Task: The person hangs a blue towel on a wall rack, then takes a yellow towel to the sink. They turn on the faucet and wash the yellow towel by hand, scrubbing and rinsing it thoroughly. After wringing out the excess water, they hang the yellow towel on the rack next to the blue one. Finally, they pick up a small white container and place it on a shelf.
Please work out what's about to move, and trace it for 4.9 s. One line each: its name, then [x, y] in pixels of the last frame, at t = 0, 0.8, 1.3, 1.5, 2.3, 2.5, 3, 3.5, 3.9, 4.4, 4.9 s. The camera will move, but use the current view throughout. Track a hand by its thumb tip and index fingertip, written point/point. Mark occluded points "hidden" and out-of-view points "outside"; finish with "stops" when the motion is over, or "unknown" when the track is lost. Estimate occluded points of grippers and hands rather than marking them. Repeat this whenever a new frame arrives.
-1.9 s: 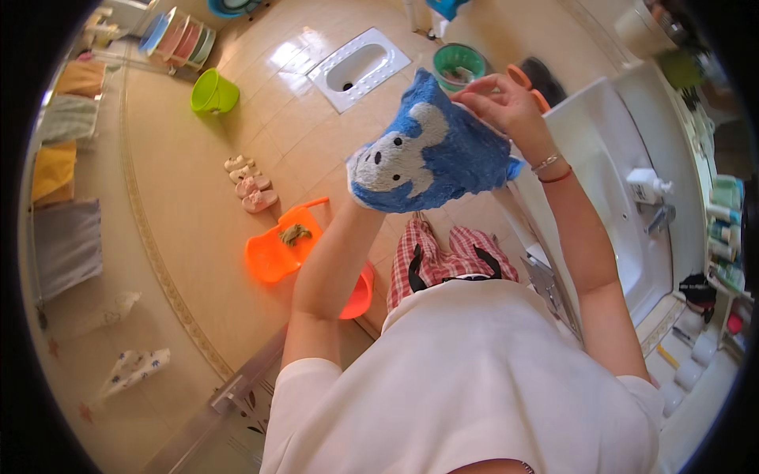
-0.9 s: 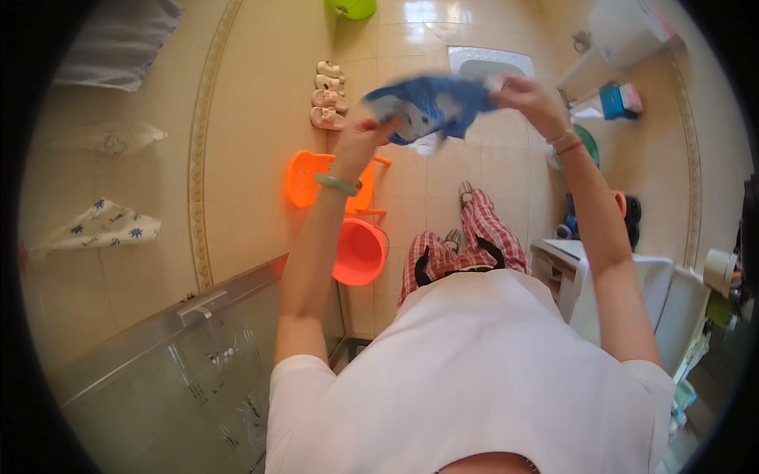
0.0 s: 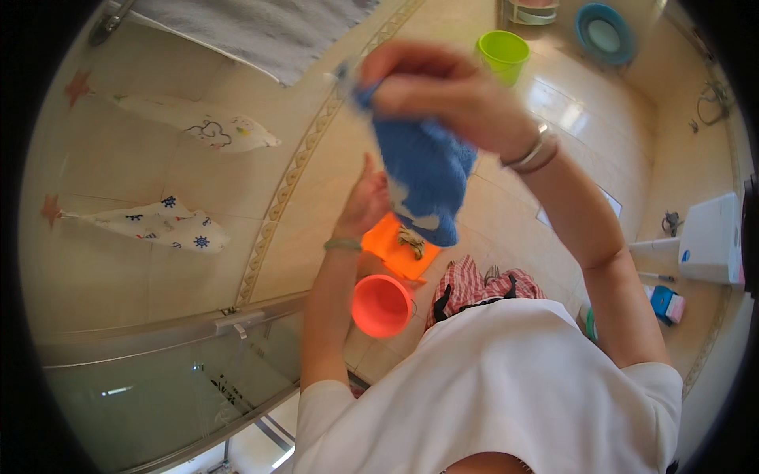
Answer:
blue towel with dog picture: [421, 166] [350, 28] outside outside outside outside outside outside outside outside outside
left hand: [363, 156]/[405, 165] [318, 55]/[332, 82] [199, 41]/[203, 32] unknown
right hand: [384, 93]/[363, 84] [357, 27]/[355, 35] outside unknown

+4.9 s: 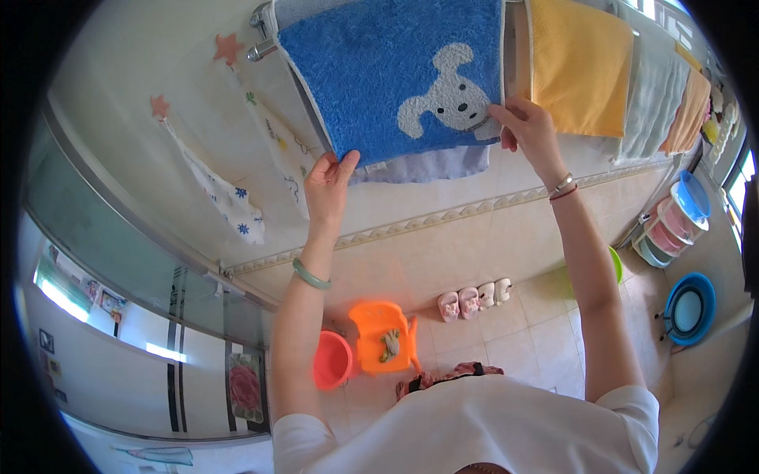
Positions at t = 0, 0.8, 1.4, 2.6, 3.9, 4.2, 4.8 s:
blue towel with dog picture: [397, 77] [400, 95] [400, 95] hidden hidden hidden hidden
yellow and white towel: [579, 69] [578, 80] [469, 288] outside outside outside outside
left hand: [356, 150]/[354, 159] [478, 194]/[488, 205] [457, 296]/[456, 278] outside outside outside outside
right hand: [492, 109]/[493, 115] [565, 139]/[558, 148] [471, 292]/[468, 274] outside outside outside outside

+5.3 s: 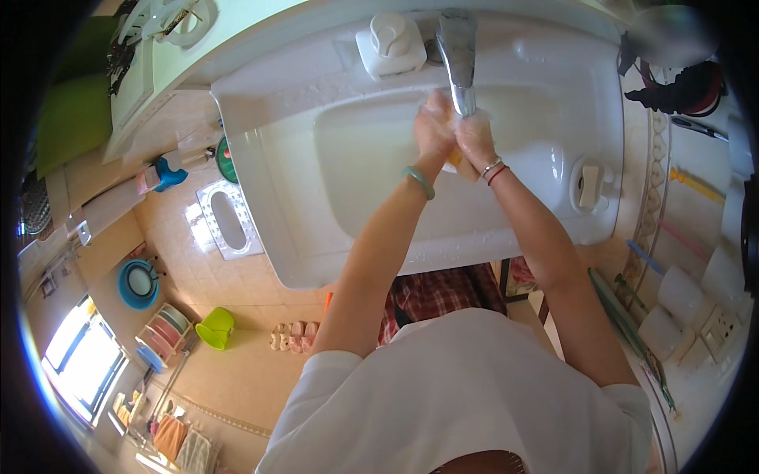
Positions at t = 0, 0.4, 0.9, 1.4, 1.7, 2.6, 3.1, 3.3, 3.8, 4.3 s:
yellow and white towel: [454, 154] [450, 144] [448, 147] [440, 138] [430, 127] [417, 145] [438, 151] [445, 156] [426, 177] [426, 180]
bar of soap: [588, 186] [588, 186] [588, 186] [588, 186] [588, 186] [588, 186] [588, 186] [593, 171] [453, 135] [446, 126]
left hand: [451, 98]/[441, 101] [420, 118]/[431, 117] [438, 105]/[454, 102] [422, 121]/[421, 116] [386, 126]/[376, 121] [453, 128]/[441, 108] [473, 145]/[462, 119] [455, 138]/[462, 122] [420, 151]/[437, 135] [448, 166]/[446, 141]
right hand: [451, 102]/[451, 110] [476, 112]/[465, 108] [440, 134]/[451, 123] [455, 129]/[458, 128] [463, 98]/[455, 102] [445, 139]/[442, 100] [580, 172]/[596, 164] [586, 173]/[600, 162] [439, 141]/[447, 135] [438, 130]/[447, 131]

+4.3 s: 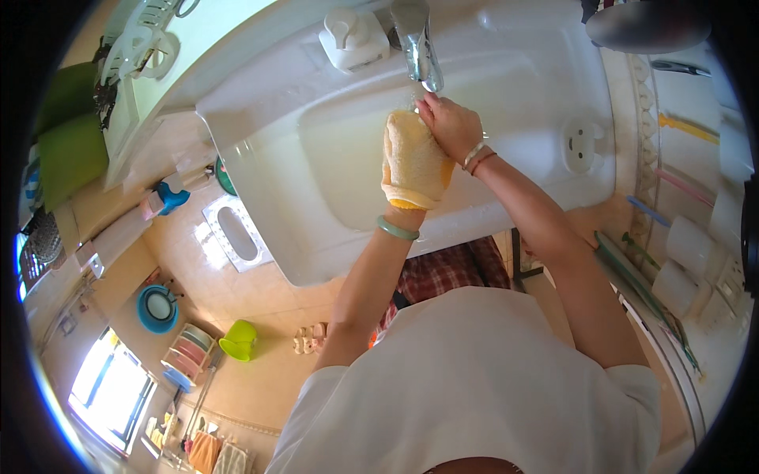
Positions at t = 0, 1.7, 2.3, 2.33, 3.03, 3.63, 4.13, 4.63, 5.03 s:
yellow and white towel: [414, 162] [411, 171] [412, 166] [417, 169] [412, 151] [416, 171] [422, 151] [452, 165] [455, 176]
bar of soap: [422, 107] hidden hidden hidden [427, 198] [439, 191] [449, 186] [467, 172] [482, 161]
left hand: [433, 146]/[427, 122] [437, 149]/[434, 130] [456, 165]/[451, 132] [460, 166]/[457, 131] [443, 149]/[444, 133] [462, 161]/[458, 143] [413, 128]/[431, 113] [423, 135]/[452, 131] [431, 136]/[463, 138]
right hand: [416, 112]/[425, 111] [407, 124]/[418, 121] [435, 124]/[444, 124] [444, 112]/[455, 113] [418, 205]/[428, 186] [422, 138]/[433, 132] [440, 193]/[443, 175] [446, 109]/[459, 112] [448, 102]/[457, 104]

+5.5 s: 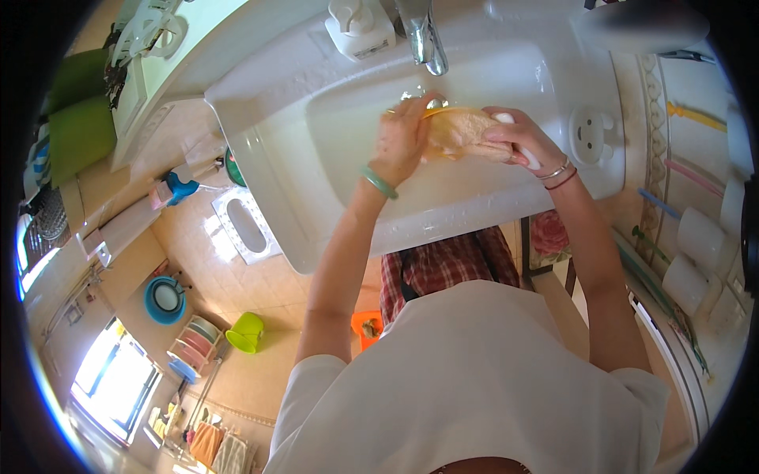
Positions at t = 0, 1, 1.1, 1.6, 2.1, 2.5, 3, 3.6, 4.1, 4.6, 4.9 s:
yellow and white towel: [463, 134] [405, 186] [418, 180] [408, 170] [409, 188] [406, 200] [409, 199] [436, 178] [453, 159] [452, 151] [441, 131]
bar of soap: [510, 128] hidden hidden hidden hidden hidden hidden [584, 122] [590, 129] [597, 138] [597, 138]
left hand: [426, 120]/[435, 99] [383, 117]/[430, 103] [403, 114]/[457, 119] [359, 121]/[411, 97] [442, 149]/[439, 144] [403, 148]/[422, 144] [441, 146]/[453, 149] [467, 131]/[468, 122] [456, 118]/[470, 119] [410, 128]/[442, 136] [405, 111]/[430, 110]
right hand: [491, 131]/[473, 128] [413, 117]/[421, 111] [442, 104]/[451, 100] [451, 125]/[460, 115] [409, 136]/[424, 128] [395, 169]/[410, 160] [407, 148]/[425, 140] [590, 112]/[595, 111] [526, 103]/[515, 100] [506, 86]/[457, 103] [456, 139]/[451, 110]

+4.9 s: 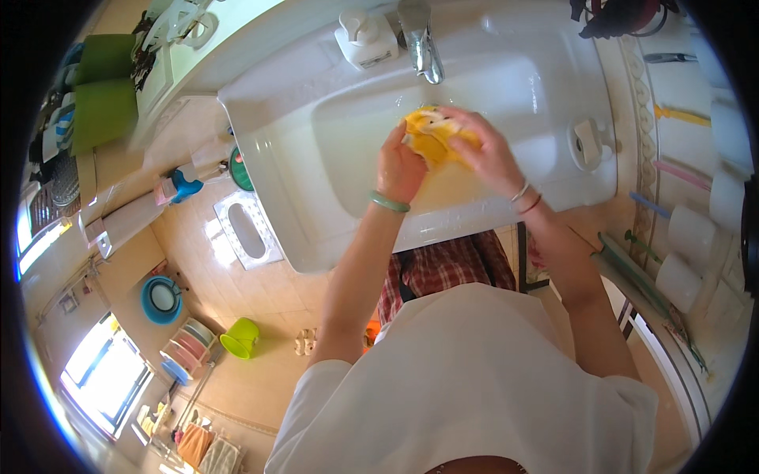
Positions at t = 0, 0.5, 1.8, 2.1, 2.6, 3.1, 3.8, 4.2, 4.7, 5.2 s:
yellow and white towel: [436, 135] [440, 147] [431, 134] [445, 137] [430, 160] [435, 138] [445, 163] [442, 162] [450, 149] [446, 159]
left hand: [404, 116]/[427, 117] [431, 118]/[439, 123] [391, 117]/[419, 114] [412, 122]/[432, 125] [415, 138]/[432, 135] [412, 150]/[408, 121] [419, 120]/[425, 135] [414, 125]/[420, 136] [415, 114]/[428, 125] [418, 122]/[428, 131]
right hand: [451, 142]/[446, 115] [435, 118]/[441, 122] [434, 144]/[435, 119] [400, 163]/[412, 164] [420, 133]/[434, 138] [470, 154]/[465, 127] [425, 114]/[436, 121] [425, 117]/[437, 130] [445, 108]/[448, 111] [429, 110]/[438, 122]

